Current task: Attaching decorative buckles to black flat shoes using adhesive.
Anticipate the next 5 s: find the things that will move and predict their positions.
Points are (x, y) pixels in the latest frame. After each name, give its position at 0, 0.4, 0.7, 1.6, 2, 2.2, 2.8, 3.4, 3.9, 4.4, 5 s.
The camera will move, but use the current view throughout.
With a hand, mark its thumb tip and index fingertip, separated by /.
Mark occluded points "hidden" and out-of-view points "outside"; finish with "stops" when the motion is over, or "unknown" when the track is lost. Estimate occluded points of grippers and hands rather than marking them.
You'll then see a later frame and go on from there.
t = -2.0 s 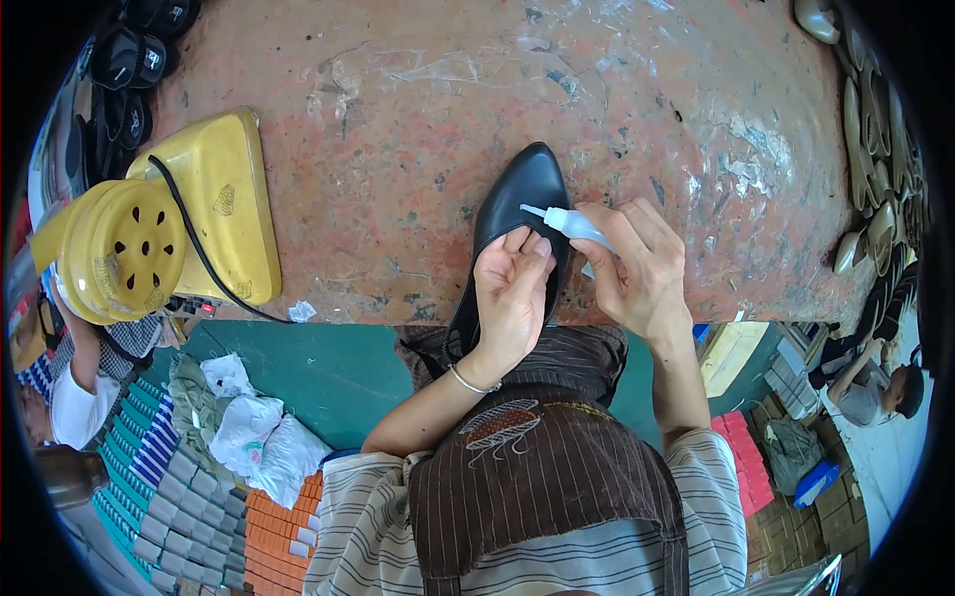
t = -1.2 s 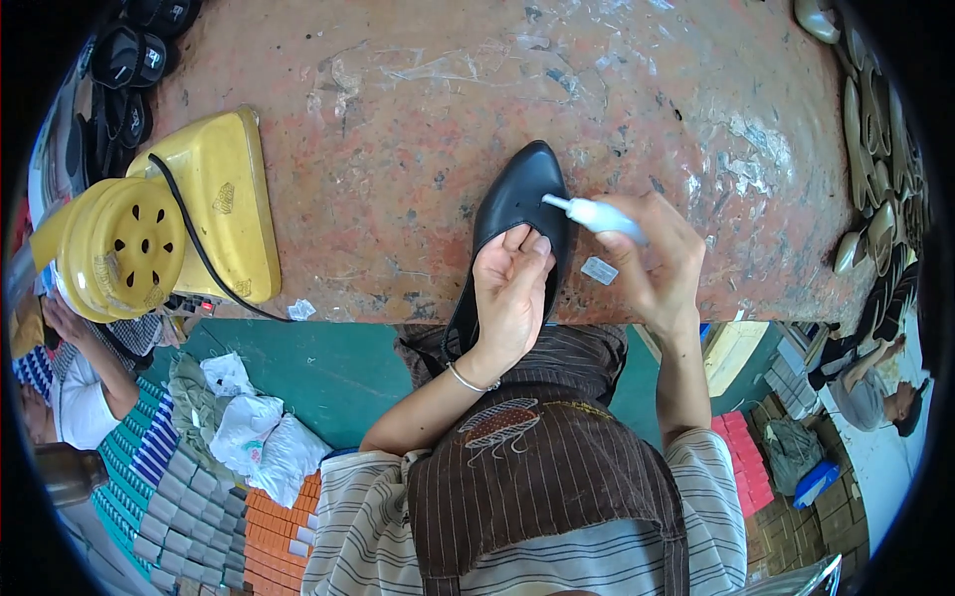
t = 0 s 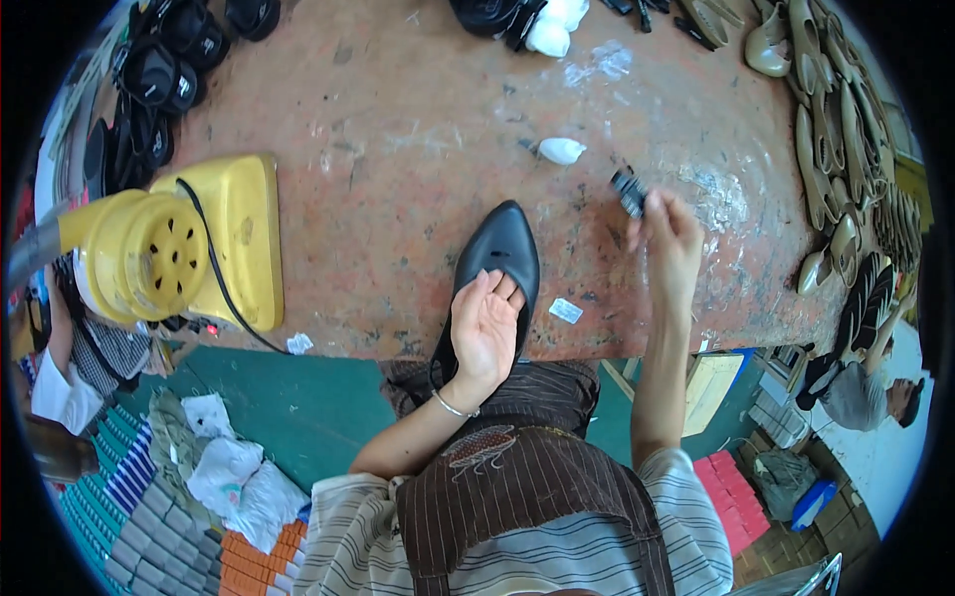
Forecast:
black pointed slingback shoe: (494, 279) (493, 281) (493, 284) (488, 286) (278, 142) (114, 63) (139, 121) stops
black pointed slingback shoe: outside outside outside outside outside outside outside (493, 308) (498, 289) (498, 277) (498, 275)
black pointed slingback shoe: (485, 12) (485, 12) (485, 12) (485, 12) (485, 12) (485, 12) (425, 85) (367, 176) stops
small white glue bottle: (561, 150) (561, 150) (561, 150) (561, 150) (561, 150) (561, 150) (573, 170) (617, 273) (574, 294) (559, 280) (550, 279)
black rhinestone buckle: (630, 192) (498, 262) (501, 262) (517, 280) hidden hidden hidden hidden hidden hidden hidden
left hand: (472, 277)/(489, 285) (467, 276)/(503, 250) (469, 279)/(505, 253) (506, 271)/(519, 282) (212, 151)/(199, 148) unknown
right hand: (649, 198)/(638, 195) (522, 250)/(523, 245) (521, 251)/(522, 246) (551, 260)/(572, 226) (551, 182)/(581, 142) (529, 181)/(552, 149) (553, 177)/(563, 162) (596, 269)/(605, 249) (560, 296)/(568, 277) (549, 293)/(558, 267) (549, 296)/(557, 269)

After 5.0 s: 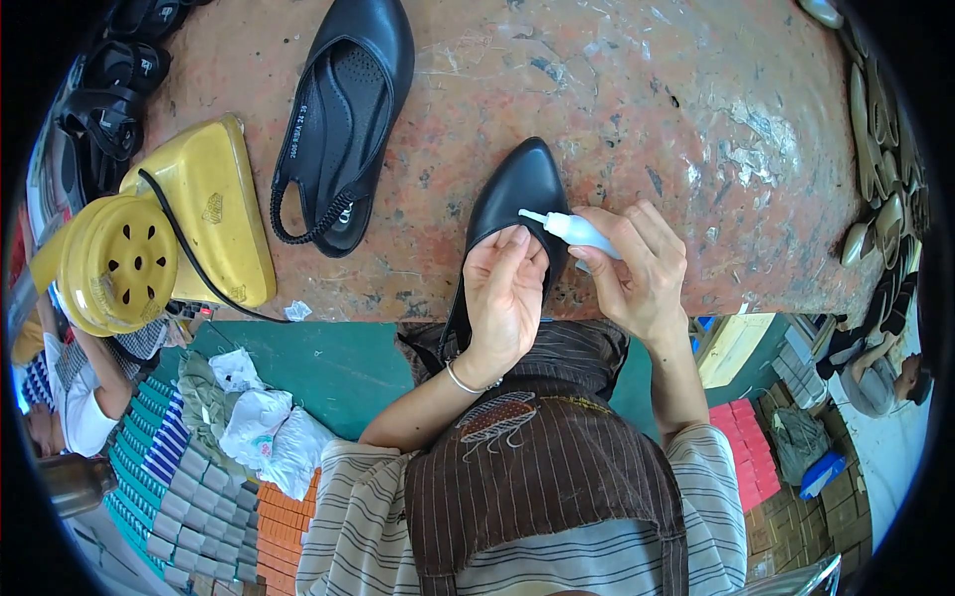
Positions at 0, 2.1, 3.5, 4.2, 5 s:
black pointed slingback shoe: (513, 223) (514, 233) (505, 231) (507, 225) (279, 113)
small white glue bottle: (579, 231) (613, 90) stops
black rhinestone buckle: hidden hidden (543, 205) (525, 192) (149, 146)
left hand: (519, 232)/(525, 235) (511, 238)/(511, 243) (489, 236)/(508, 233) (494, 211)/(531, 201) (169, 199)/(121, 237)
right hand: (577, 246)/(587, 215) (605, 111)/(612, 79) (570, 230)/(573, 185) (553, 221)/(546, 178) (609, 121)/(654, 63)

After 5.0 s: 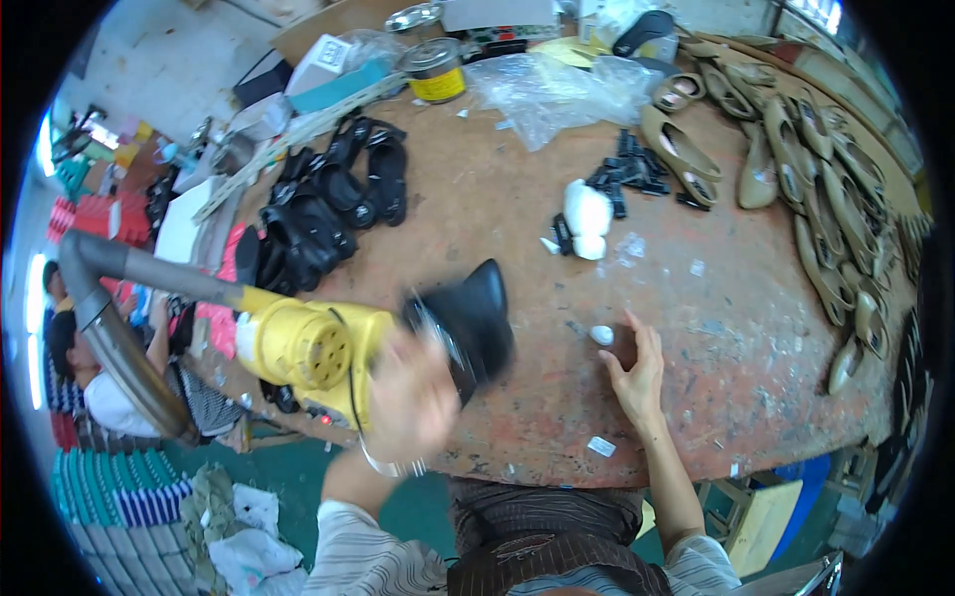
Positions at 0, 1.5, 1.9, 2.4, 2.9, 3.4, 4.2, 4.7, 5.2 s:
black pointed slingback shoe: (455, 331) (299, 259) (299, 259) (299, 259) (299, 259) (299, 259) (299, 259) hidden hidden
black pointed slingback shoe: (486, 291) (531, 417) (532, 419) (534, 421) (535, 420) (533, 420) (528, 434) (536, 418) (536, 421)
small white glue bottle: (601, 335) (568, 417) (561, 406) (557, 406) (554, 405) (572, 394) (580, 351) stops
black rhinestone buckle: hidden hidden hidden hidden hidden hidden (616, 210) (575, 405) (537, 399)
left hand: (434, 339)/(404, 339) (537, 425)/(535, 404) (544, 427)/(539, 404) (539, 427)/(538, 407) (540, 428)/(538, 406) (539, 421)/(537, 416) (533, 427)/(524, 434) (528, 414)/(537, 410) (527, 414)/(539, 407)
right hand: (607, 355)/(629, 313) (573, 428)/(576, 410) (568, 418)/(571, 401) (566, 418)/(571, 405) (565, 416)/(570, 406) (579, 406)/(582, 394) (620, 217)/(621, 201) (591, 404)/(585, 401) (557, 397)/(554, 396)

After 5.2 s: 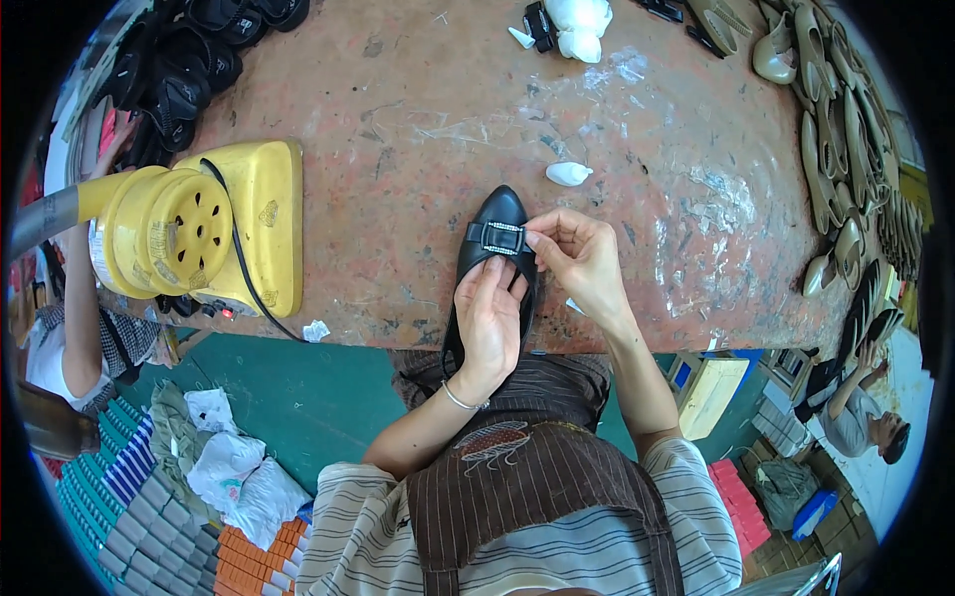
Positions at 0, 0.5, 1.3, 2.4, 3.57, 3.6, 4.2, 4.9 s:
black pointed slingback shoe: (494, 265) (492, 286) (155, 73) (155, 73) (155, 73) (155, 73) hidden hidden
small white glue bottle: (567, 174) (567, 174) (567, 174) (543, 193) (339, 219) stops
black rhinestone buckle: (501, 238) (490, 258) hidden hidden hidden hidden hidden hidden
small white glue cap: (521, 37) (521, 37) (516, 62) (564, 168) hidden hidden hidden hidden
clear plastic bag: outside outside outside outside outside outside hidden (703, 40)
bunch of black buckles: outside outside outside outside outside outside (603, 84) (683, 258)
left hand: (491, 260)/(507, 251) (487, 266)/(500, 257) outside (548, 186)/(570, 163) (431, 240)/(388, 193) (455, 209)/(409, 154) outside (701, 157)/(706, 124)
right hand: (530, 237)/(525, 235) (572, 222)/(575, 225) (531, 83)/(528, 60) (569, 194)/(574, 188) outside outside (624, 84)/(637, 70) (745, 324)/(737, 279)

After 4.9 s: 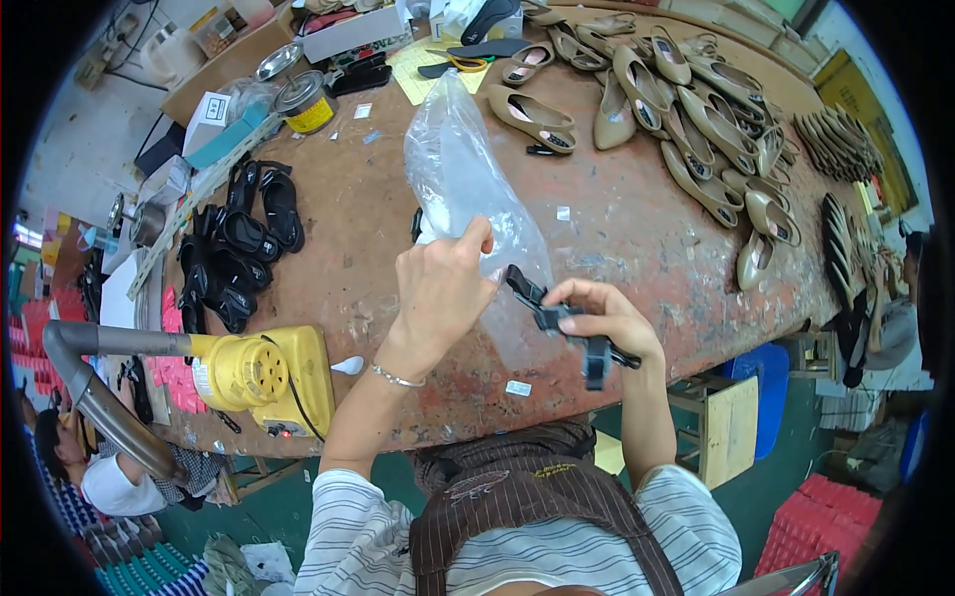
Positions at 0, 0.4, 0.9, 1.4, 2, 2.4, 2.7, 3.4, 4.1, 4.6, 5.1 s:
clear plastic bag: (470, 201) (451, 249) (547, 336) (513, 361) (554, 339) (531, 333) (557, 340) (558, 351) (571, 353) (530, 337) (329, 71)
bunch of black buckles: (570, 325) (576, 303) (548, 340) (519, 367) (527, 351) (527, 351) (527, 351) (527, 351) hidden hidden (360, 83)
bunch of black buckles: (477, 198) (477, 198) (477, 198) (474, 195) (523, 250) (557, 212) (585, 180) (579, 213) (787, 324) hidden hidden
black rhinestone buckle: (416, 225) (416, 225) (416, 225) (416, 225) (417, 217) (421, 252) (426, 246) (555, 213) hidden hidden hidden
black rhinestone buckle: (540, 150) (540, 150) (540, 150) (540, 150) (540, 150) (532, 146) (569, 168) hidden hidden hidden hidden
left hand: (495, 265)/(478, 250) (530, 319)/(514, 312) (630, 447)/(628, 441) (421, 353)/(437, 363) (418, 219)/(412, 212) (397, 238)/(397, 227) (448, 261)/(435, 247) (548, 242)/(548, 217) (576, 318)/(579, 254) (523, 262)/(539, 193) outside
right hand: (570, 340)/(555, 317) (580, 327)/(569, 298) (552, 364)/(549, 322) (487, 206)/(469, 168) (535, 251)/(529, 240) (545, 153)/(546, 148) (575, 175)/(572, 158) (581, 196)/(552, 188) (805, 350)/(809, 301) (599, 343)/(586, 296) (605, 342)/(614, 321)

